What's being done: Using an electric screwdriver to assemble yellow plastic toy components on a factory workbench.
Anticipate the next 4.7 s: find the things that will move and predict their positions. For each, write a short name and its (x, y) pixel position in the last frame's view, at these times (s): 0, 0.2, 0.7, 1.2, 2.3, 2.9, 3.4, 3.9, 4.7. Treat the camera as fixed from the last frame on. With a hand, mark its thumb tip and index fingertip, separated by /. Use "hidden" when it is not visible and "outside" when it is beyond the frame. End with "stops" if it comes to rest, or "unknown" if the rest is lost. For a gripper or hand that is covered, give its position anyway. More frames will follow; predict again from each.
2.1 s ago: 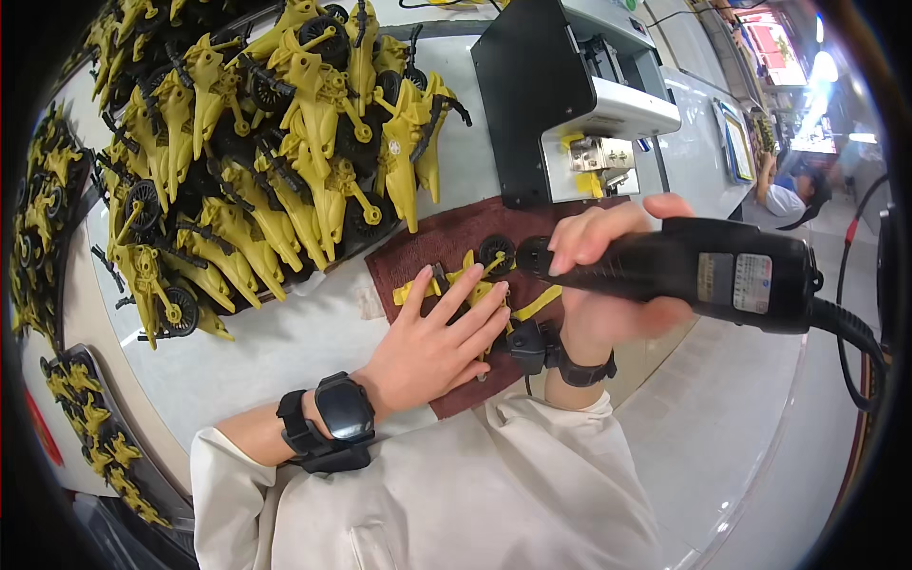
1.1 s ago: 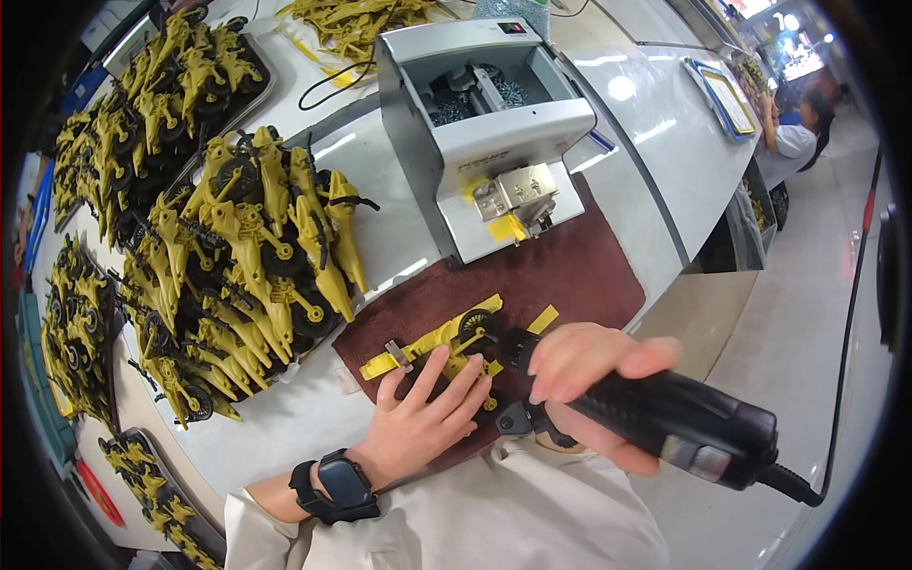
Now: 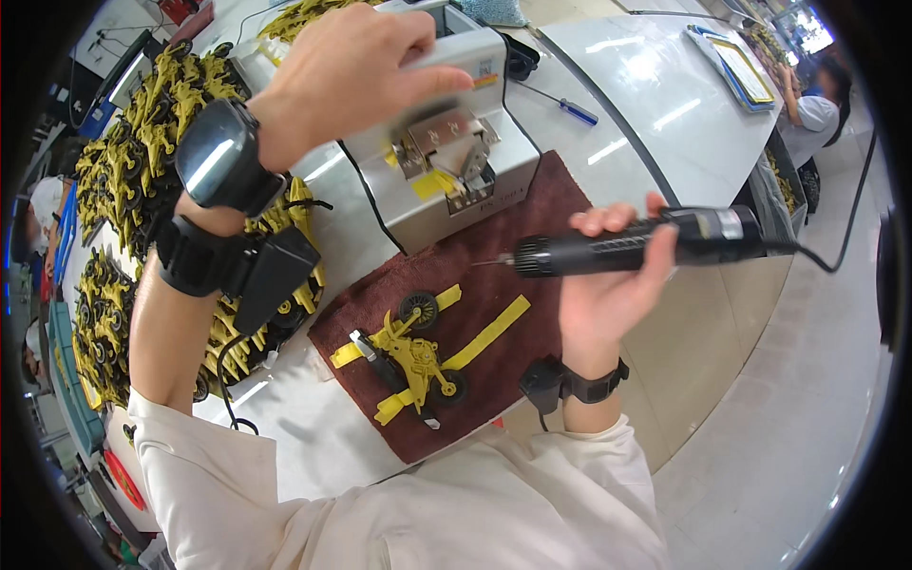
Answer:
black electric screwdriver: (638, 245) (593, 208) (672, 268) (674, 269) (737, 323) (667, 162) (544, 505) (497, 494) (672, 198)
left hand: (451, 80)/(407, 55) (460, 57)/(406, 39) (474, 93)/(418, 67) (472, 93)/(420, 67) (564, 143)/(525, 103) (444, 436)/(440, 358) (439, 409)/(438, 346) (443, 414)/(442, 348) (438, 415)/(430, 342)
right hand: (680, 233)/(651, 191) (525, 191)/(568, 170) (669, 238)/(700, 214) (663, 238)/(695, 218) (806, 348)/(787, 261) (675, 168)/(666, 69) outside/(591, 428) (471, 547)/(514, 425) (687, 150)/(671, 83)

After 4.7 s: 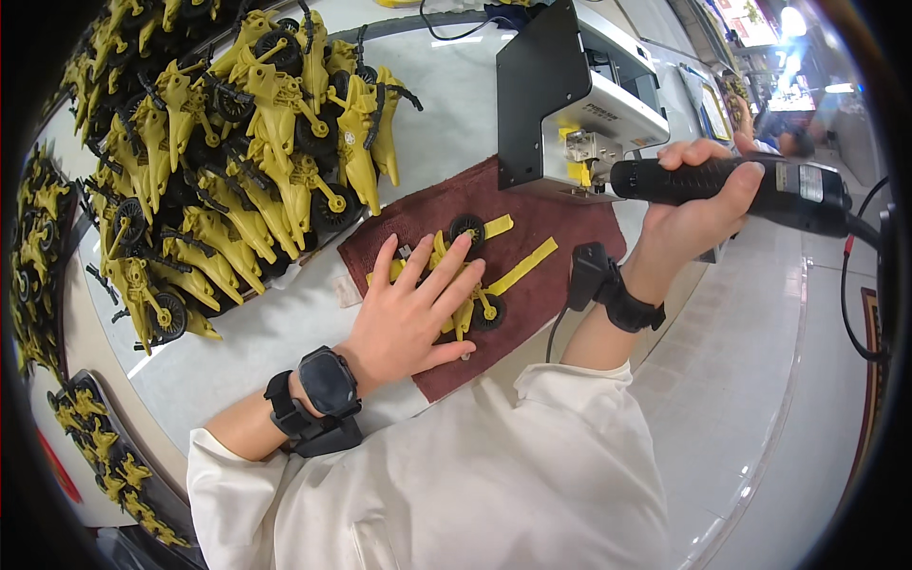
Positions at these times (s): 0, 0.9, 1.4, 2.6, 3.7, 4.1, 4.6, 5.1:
black electric screwdriver: (734, 185) (592, 413) (626, 286) (675, 267) (653, 313) (640, 336) stops
yellow toy motorcycle: (450, 282) (454, 282) (441, 303) hidden hidden hidden hidden hidden
yellow toy motorcycle: hidden hidden hidden (133, 91) (453, 280) stops
left hand: (468, 346)/(478, 267) (459, 342)/(478, 264) (467, 377)/(488, 304) (111, 132)/(127, 20) (467, 344)/(469, 286) (459, 322)/(445, 301) (449, 317)/(452, 301) (460, 326)/(465, 296)
right hand: (761, 170)/(740, 132) (529, 460)/(555, 349) (753, 309)/(735, 247) (645, 250)/(699, 220) (664, 367)/(692, 227) (686, 393)/(699, 258) (697, 392)/(712, 260) (690, 399)/(712, 263)

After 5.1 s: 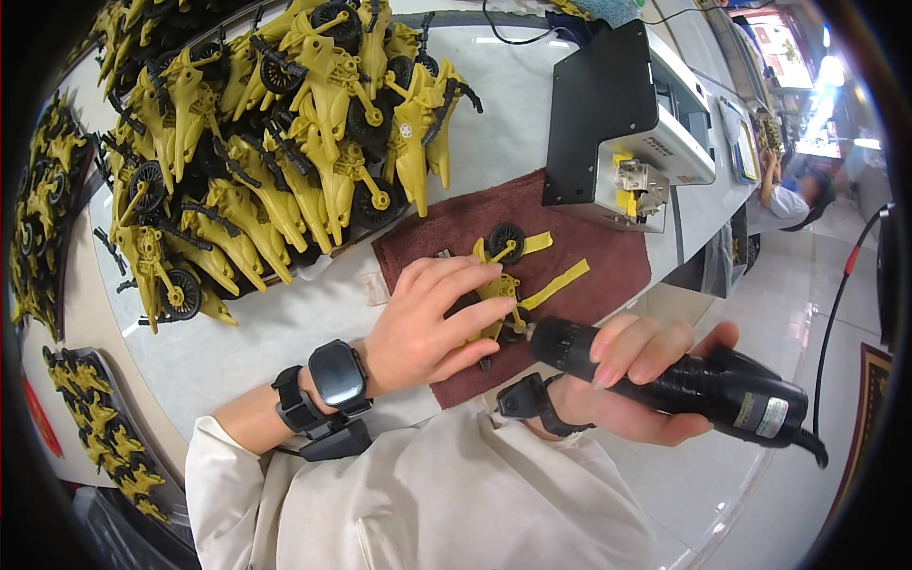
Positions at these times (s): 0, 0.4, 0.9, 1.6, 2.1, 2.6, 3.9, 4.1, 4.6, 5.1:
black electric screwdriver: (673, 379) (679, 365) (678, 345) (677, 371) (673, 328) (661, 328) (639, 339) (645, 345) (770, 258) (702, 305)
right hand: (702, 441)/(742, 316) (686, 423)/(722, 298) (690, 363)/(692, 288) (680, 429)/(723, 298) (669, 357)/(685, 244) (630, 373)/(666, 261) (608, 395)/(642, 248) (604, 394)/(624, 258) (811, 247)/(810, 221) (730, 350)/(735, 227)

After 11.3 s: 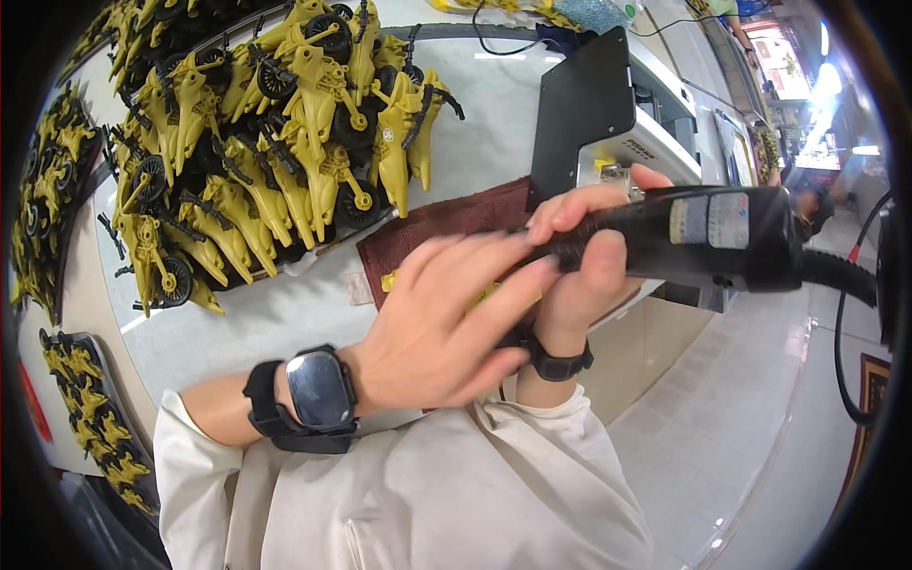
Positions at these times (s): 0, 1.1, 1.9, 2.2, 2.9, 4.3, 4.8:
black electric screwdriver: (670, 238) (736, 301) (652, 399) (635, 397) (663, 262) (681, 398) (607, 444)
left hand: (522, 335)/(547, 254) (479, 361)/(484, 290) stops
right hand: (615, 236)/(637, 160) (763, 326)/(763, 246) (648, 445)/(684, 342) (575, 430)/(649, 344) (688, 277)/(671, 182) (686, 447)/(719, 324) (552, 491)/(632, 389)

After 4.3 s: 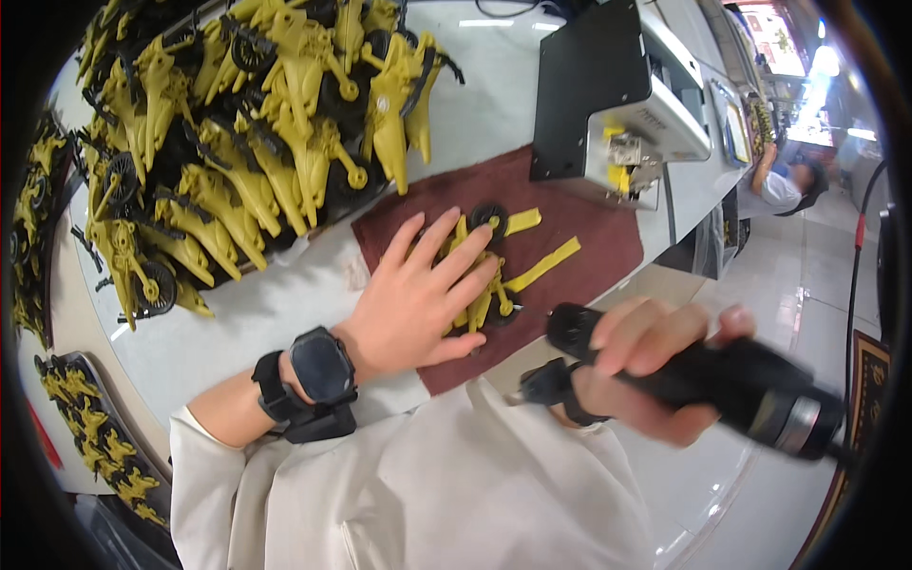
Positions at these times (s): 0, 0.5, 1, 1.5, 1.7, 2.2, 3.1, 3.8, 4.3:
black electric screwdriver: (698, 375) (625, 423) (612, 425) (661, 276) (639, 274) (701, 326) (779, 254) (693, 365) (677, 271)
yellow toy motorcycle: (470, 275) (469, 276) (467, 269) (416, 305) (148, 479) hidden hidden hidden hidden
yellow toy motorcycle: (160, 85) (160, 85) (160, 85) (160, 85) (160, 85) (160, 85) (451, 282) (454, 268) (463, 268)
left hand: (474, 335)/(493, 262) (466, 334)/(493, 265) (459, 330)/(491, 263) (435, 379)/(444, 317) (191, 503)/(146, 495) unknown
right hand: (704, 425)/(733, 299) (572, 474)/(647, 365) (535, 448)/(609, 352) (790, 358)/(784, 297) (766, 326)/(749, 276) (728, 345)/(734, 283) (799, 236)/(808, 207) (678, 429)/(739, 283) (672, 310)/(676, 182)

